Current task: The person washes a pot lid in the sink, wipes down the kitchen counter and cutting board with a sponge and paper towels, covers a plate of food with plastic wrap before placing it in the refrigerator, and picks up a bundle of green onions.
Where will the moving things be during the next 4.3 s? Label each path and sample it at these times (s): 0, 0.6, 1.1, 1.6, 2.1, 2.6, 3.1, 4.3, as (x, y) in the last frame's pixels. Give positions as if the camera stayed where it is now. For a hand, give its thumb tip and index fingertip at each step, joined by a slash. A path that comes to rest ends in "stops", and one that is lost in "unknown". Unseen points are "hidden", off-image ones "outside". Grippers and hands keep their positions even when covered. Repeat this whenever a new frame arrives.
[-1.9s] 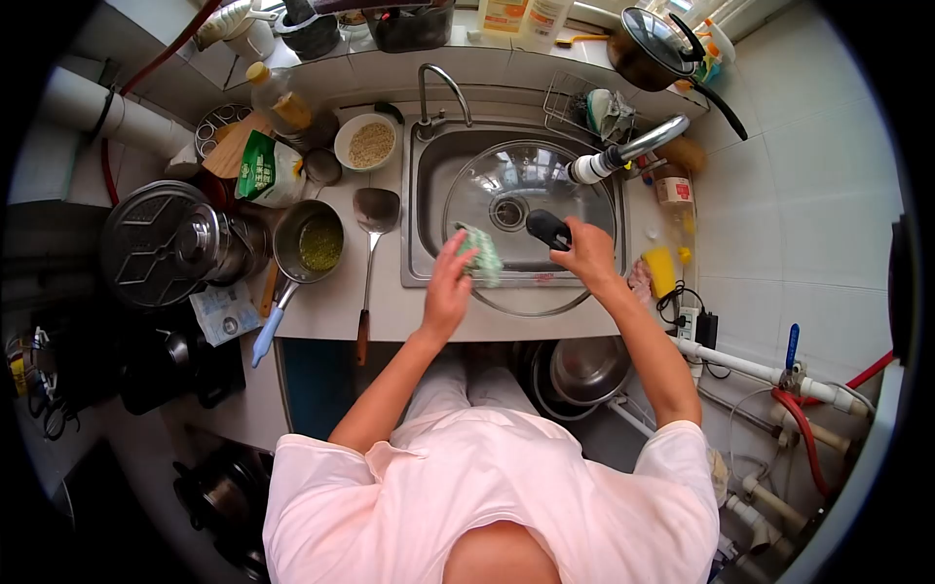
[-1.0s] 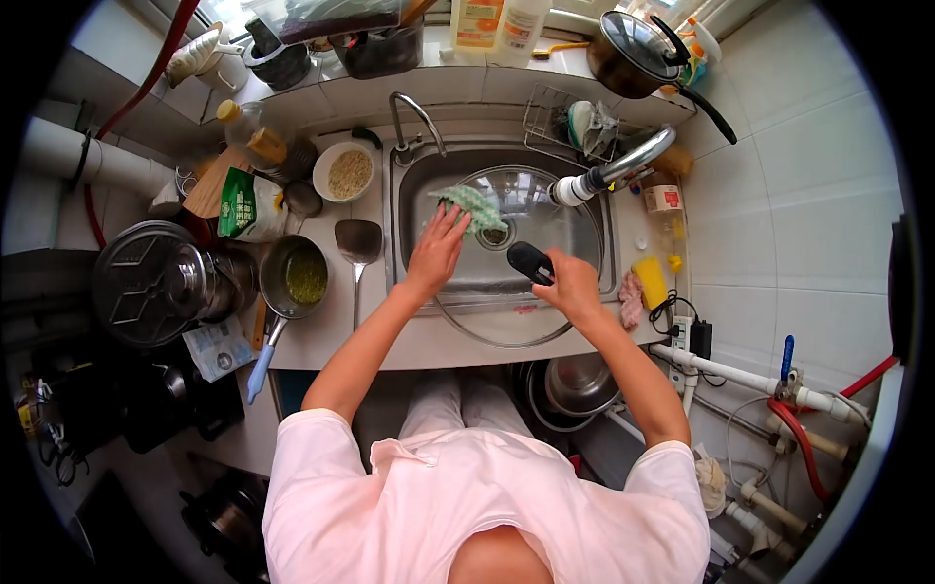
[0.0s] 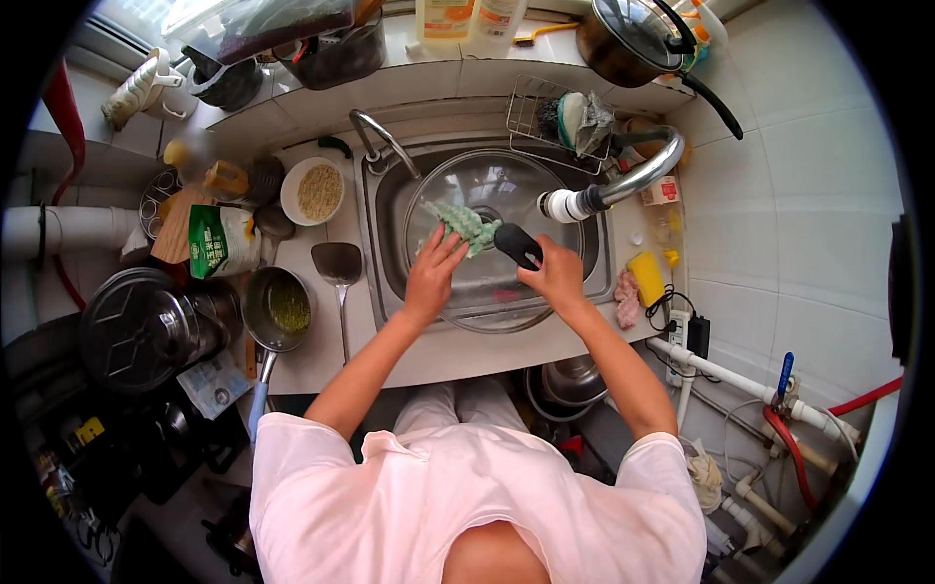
glass pot lid with black handle: (494, 241) (479, 209) (476, 221) (480, 231) (494, 243) (507, 265) (515, 324) (353, 568)
green dish cloth: (465, 225) (460, 289) (486, 305) (439, 344) (585, 331) (327, 413) (264, 370) (264, 370)
left hand: (449, 263)/(465, 245) (453, 323)/(463, 307) (471, 326)/(477, 314) (477, 370)/(473, 344) (588, 363)/(594, 355) (345, 432)/(346, 429) (292, 422)/(281, 416) outside
right hand: (524, 267)/(537, 250) (514, 237)/(519, 242) (501, 246)/(504, 254) (518, 248)/(524, 252) (533, 256)/(543, 257) (545, 268)/(552, 265) (539, 342)/(553, 323) outside

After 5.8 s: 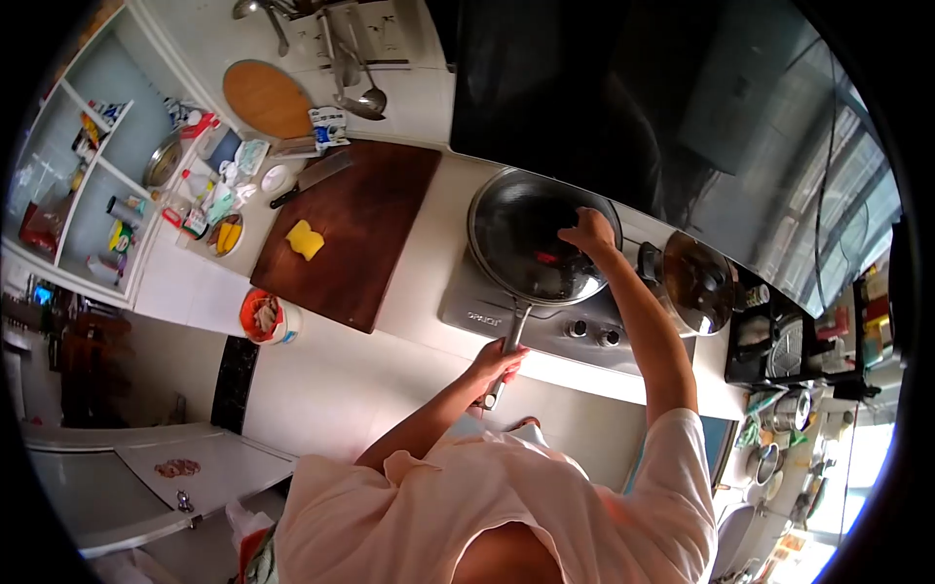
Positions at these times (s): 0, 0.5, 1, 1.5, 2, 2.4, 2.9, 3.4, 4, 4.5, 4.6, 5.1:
yellow sponge: (304, 239) (304, 239) (304, 239) (304, 239) (304, 239) (304, 239) (304, 239) (304, 239) (321, 210) (291, 220) (298, 183) (264, 171)
left hand: (527, 351)/(525, 352) (527, 357)/(520, 358) (530, 356)/(524, 357) (455, 321)/(457, 325) (468, 326)/(462, 321) (418, 393)/(410, 377) (310, 391)/(299, 378) (209, 392)/(203, 385) (223, 306)/(220, 297) (267, 203)/(263, 188) (267, 193)/(258, 178) (275, 189)/(275, 184)
right hand: (566, 232)/(577, 224) (559, 236)/(571, 229) (558, 238)/(572, 224) (611, 400)/(615, 402) (591, 463)/(597, 458) (568, 449)/(571, 442) (488, 447)/(487, 449) (331, 308)/(336, 296) (332, 222)/(333, 210) (310, 233)/(316, 225) (320, 206)/(319, 189) (296, 189)/(300, 174)

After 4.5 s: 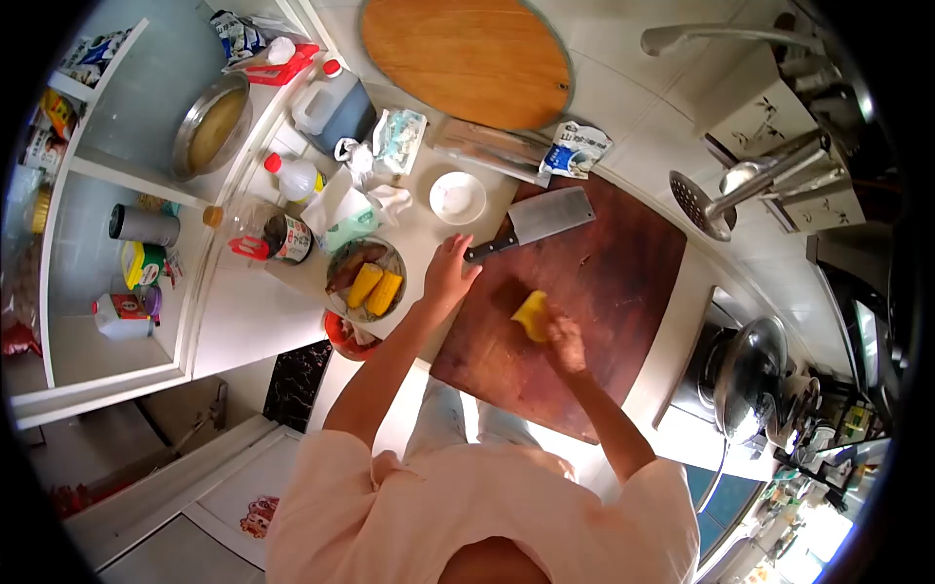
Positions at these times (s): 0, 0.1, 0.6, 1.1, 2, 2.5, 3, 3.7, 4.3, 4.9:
yellow sponge: (533, 315) (582, 287) (549, 282) (554, 300) (565, 298) stops
small white bowl: (457, 199) (457, 199) (463, 200) (461, 195) (461, 195) (461, 195) (461, 195) (461, 195) (463, 205) (626, 225)
cleaver with black handle: (539, 220) (539, 220) (539, 220) (567, 224) (578, 237) stops
blue-patterned wipes pack: (399, 140) (399, 140) (399, 140) (399, 140) (409, 127) (394, 117) (395, 111) (391, 119) stops
small brown ginger scrap: hidden hidden hidden hidden (390, 166) (390, 166) (390, 166) (417, 172) (642, 232) (642, 232)
crumpled white paper towel: (390, 201) (390, 201) (390, 201) (390, 201) (390, 201) (390, 201) (390, 201) (395, 203) (420, 241) (428, 273)
left hand: (477, 267)/(469, 236) (464, 237)/(447, 206) (442, 204)/(439, 193) (427, 159)/(419, 138) (391, 113)/(384, 111) (381, 103)/(377, 96) (381, 104)/(375, 90) (386, 199)/(389, 195) (418, 241)/(415, 230) (419, 272)/(418, 262)
right hand: (547, 326)/(547, 308) (579, 301)/(588, 281) (547, 268)/(558, 244) (534, 269)/(530, 248) (511, 162)/(512, 159) (516, 164)/(517, 159) (408, 179)/(402, 173) (433, 187)/(430, 175) (485, 203)/(492, 199) (641, 241)/(640, 242)

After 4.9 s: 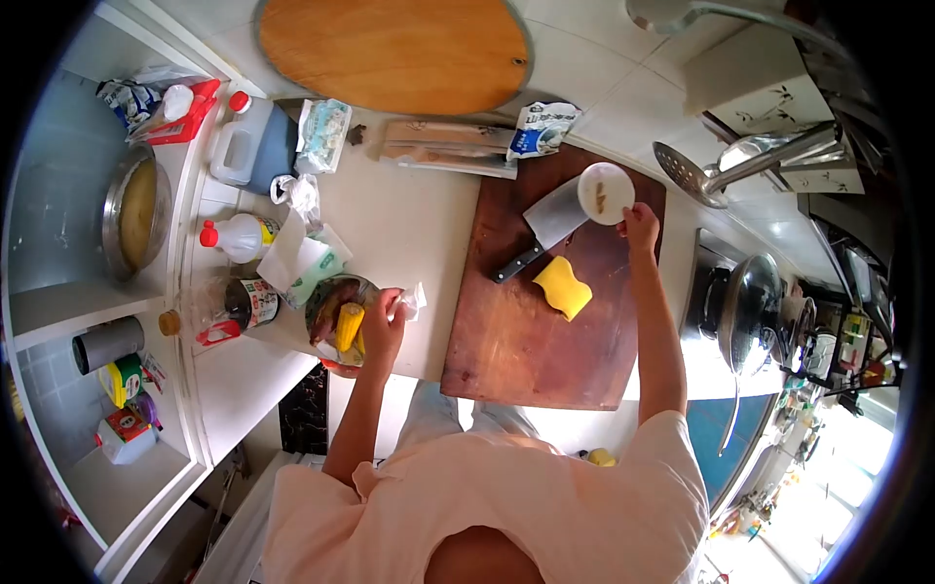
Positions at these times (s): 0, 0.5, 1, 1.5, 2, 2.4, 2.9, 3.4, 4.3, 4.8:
yellow sponge: (562, 288) (562, 288) (545, 319) (586, 326) (598, 321) (598, 321) (598, 321) (568, 339) (509, 372) (644, 302)
small white bowl: (605, 193) (626, 190) stops
crumpled white paper towel: (412, 301) (433, 311) (481, 316) (546, 290) (495, 335) (476, 335) (557, 333) (480, 336) (441, 303) (441, 303)
trash bin with red liner: (342, 368) (342, 368) (342, 368) (342, 368) (342, 368) (342, 368) (342, 368) (347, 344) (446, 427) (448, 430)
left hand: (404, 304)/(399, 294) (431, 318)/(426, 309) (481, 320)/(475, 311) (541, 294)/(537, 284) (488, 344)/(480, 342) (466, 356)/(463, 351) (372, 374)/(376, 378) (375, 355)/(372, 351) (418, 444)/(410, 436) (421, 450)/(412, 444)
right hand: (624, 208)/(623, 208) (596, 275)/(607, 252) (560, 332)/(562, 314) (591, 346)/(598, 329) (549, 368)/(550, 340) (485, 361)/(479, 348) (569, 334)/(570, 320) (495, 339)/(491, 322) (527, 369)/(524, 366) (629, 308)/(646, 295)

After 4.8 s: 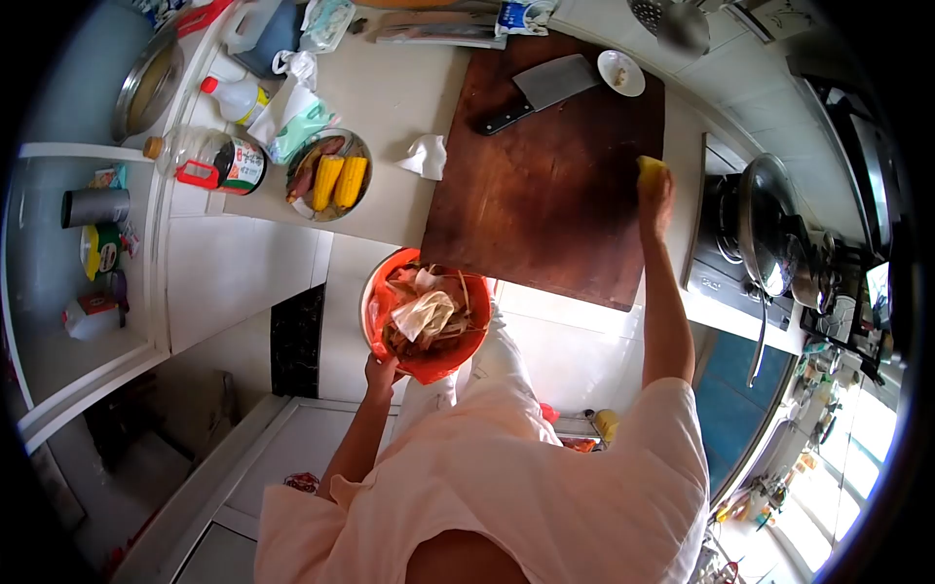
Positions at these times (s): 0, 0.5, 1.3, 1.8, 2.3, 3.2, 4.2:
yellow sponge: (650, 174) (616, 152) (581, 179) stops
trash bin with red liner: (427, 314) (427, 313) (376, 310) (324, 299) (320, 291) (312, 277) (317, 276)
plate of corn and sweet potato: (329, 175) (329, 175) (329, 175) (330, 182) (511, 144) (610, 113) (610, 113)
green and white tissue pack: (292, 121) (292, 121) (292, 121) (292, 121) (292, 121) (292, 121) (529, 27)
left hand: (398, 353)/(390, 346) (398, 355)/(389, 347) (375, 368)/(370, 363) (334, 353)/(332, 347) unknown
right hand: (634, 182)/(651, 166) (617, 167)/(625, 154) (481, 155)/(477, 126) (366, 159)/(368, 156) (550, 177)/(548, 172) (390, 108)/(391, 89) (494, 68)/(502, 40)

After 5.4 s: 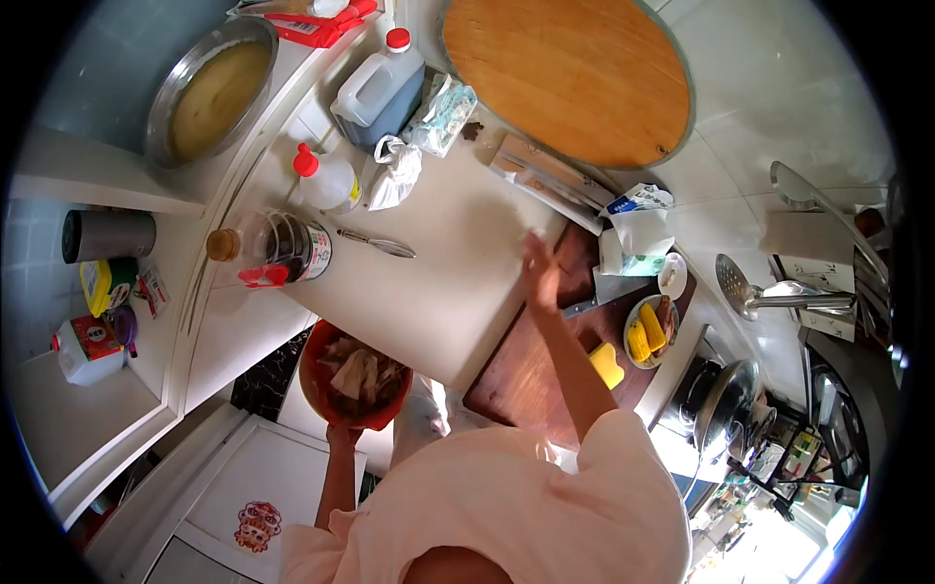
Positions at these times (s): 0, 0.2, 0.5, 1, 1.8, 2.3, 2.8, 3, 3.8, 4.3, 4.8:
crumpled white paper towel: (533, 238) (528, 209) (493, 165) (443, 156) (381, 212) (376, 222) (387, 218) stops
small white plastic bag: (393, 174) (393, 174) (393, 174) (393, 174) (387, 164) (400, 164) (400, 164) (400, 164) (400, 164) (387, 152) (416, 157)
left hand: (352, 411)/(346, 398) (351, 411)/(345, 398) (350, 413)/(345, 403) (349, 413)/(344, 407) (351, 418)/(342, 412) (349, 419)/(345, 415) (346, 420)/(341, 417) (347, 421)/(340, 417) (348, 421)/(343, 416) (347, 419)/(342, 415) (351, 393)/(346, 390)
right hand: (525, 255)/(527, 236) (512, 225)/(513, 208) (488, 193)/(481, 173) (453, 169)/(435, 157) (406, 217)/(383, 212) (388, 233)/(373, 220) (376, 79)/(375, 78) (357, 66)/(350, 76) (389, 131)/(387, 118) (386, 170)/(382, 167) (387, 195)/(377, 184)

